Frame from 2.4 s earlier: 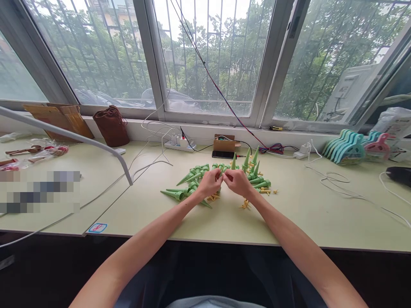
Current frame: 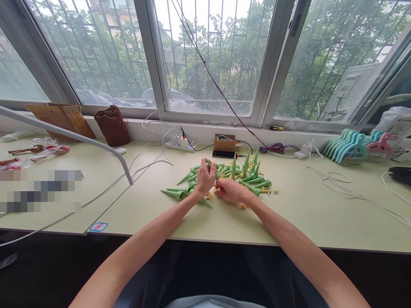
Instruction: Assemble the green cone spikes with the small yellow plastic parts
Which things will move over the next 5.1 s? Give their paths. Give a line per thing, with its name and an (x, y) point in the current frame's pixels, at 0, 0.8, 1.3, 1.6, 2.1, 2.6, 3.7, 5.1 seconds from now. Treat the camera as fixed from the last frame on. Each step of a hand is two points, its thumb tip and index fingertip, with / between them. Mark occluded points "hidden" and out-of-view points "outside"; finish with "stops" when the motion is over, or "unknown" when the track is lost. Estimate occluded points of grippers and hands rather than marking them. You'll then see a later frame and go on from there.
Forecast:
small yellow plastic valve: (216, 189) (218, 186) hidden hidden hidden hidden (224, 173) (223, 172)
left hand: (216, 163)/(213, 165) (213, 162)/(211, 165) (218, 168)/(211, 166) (220, 170)/(214, 168) (221, 169)/(216, 171) (223, 168)/(219, 172) (222, 167)/(217, 172) (221, 169)/(216, 176)
right hand: (217, 192)/(219, 192) (220, 187)/(220, 188) (223, 183)/(223, 185) (223, 183)/(223, 185) (222, 182)/(223, 184) (224, 180)/(224, 183) (225, 174)/(224, 176) (224, 173)/(225, 176)

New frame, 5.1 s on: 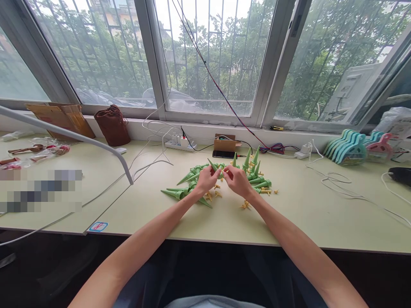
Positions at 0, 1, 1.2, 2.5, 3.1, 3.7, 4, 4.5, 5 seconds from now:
green cone spike: (213, 167) (213, 167) (213, 167) (216, 169) (218, 170) stops

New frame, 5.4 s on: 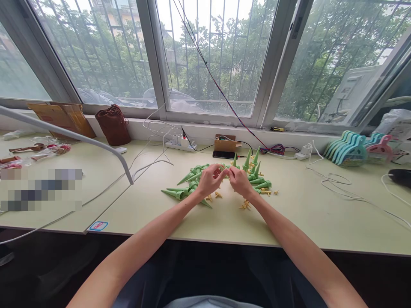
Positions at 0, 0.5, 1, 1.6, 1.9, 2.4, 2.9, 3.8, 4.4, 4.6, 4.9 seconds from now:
left hand: (227, 171)/(225, 171) (220, 163)/(224, 168) (225, 167)/(221, 167) (226, 172)/(223, 166) (225, 172)/(224, 166) (218, 161)/(218, 180) (219, 163)/(222, 183) (223, 165)/(224, 177) (228, 170)/(224, 175) stops

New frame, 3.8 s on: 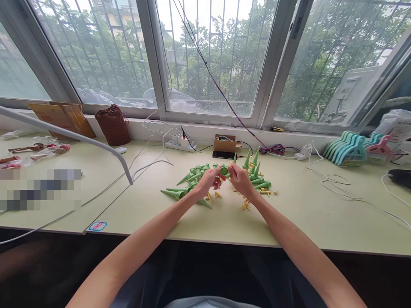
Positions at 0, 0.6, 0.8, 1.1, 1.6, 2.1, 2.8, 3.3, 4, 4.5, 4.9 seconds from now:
left hand: (222, 165)/(224, 177) (228, 170)/(224, 175) (229, 172)/(225, 175) (229, 173)/(224, 175) (227, 169)/(220, 176) (228, 173)/(222, 175) (219, 164)/(219, 180) (223, 166)/(224, 183) (229, 173)/(222, 177) stops

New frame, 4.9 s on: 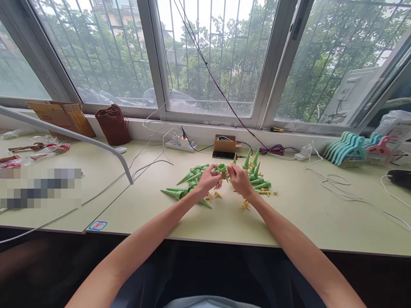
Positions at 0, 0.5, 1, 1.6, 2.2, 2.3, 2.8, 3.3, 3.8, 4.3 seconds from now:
left hand: (228, 175)/(220, 171) (221, 164)/(221, 176) (222, 165)/(223, 179) (226, 168)/(223, 175) (227, 173)/(226, 170) (227, 173)/(227, 170) (225, 174)/(230, 171) (223, 174)/(223, 165) (224, 165)/(223, 180) (227, 167)/(225, 180)

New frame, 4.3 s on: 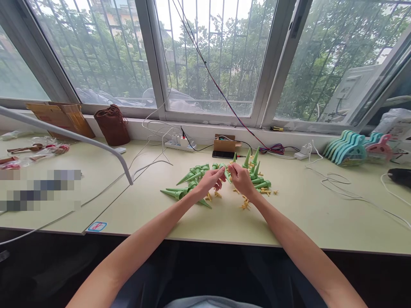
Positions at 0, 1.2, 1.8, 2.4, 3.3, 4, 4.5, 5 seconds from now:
left hand: (227, 167)/(225, 180) (229, 177)/(224, 176) (228, 175)/(222, 176) (220, 163)/(223, 178) (229, 173)/(225, 176) (229, 172)/(221, 178) (223, 165)/(226, 177) (228, 171)/(224, 178)

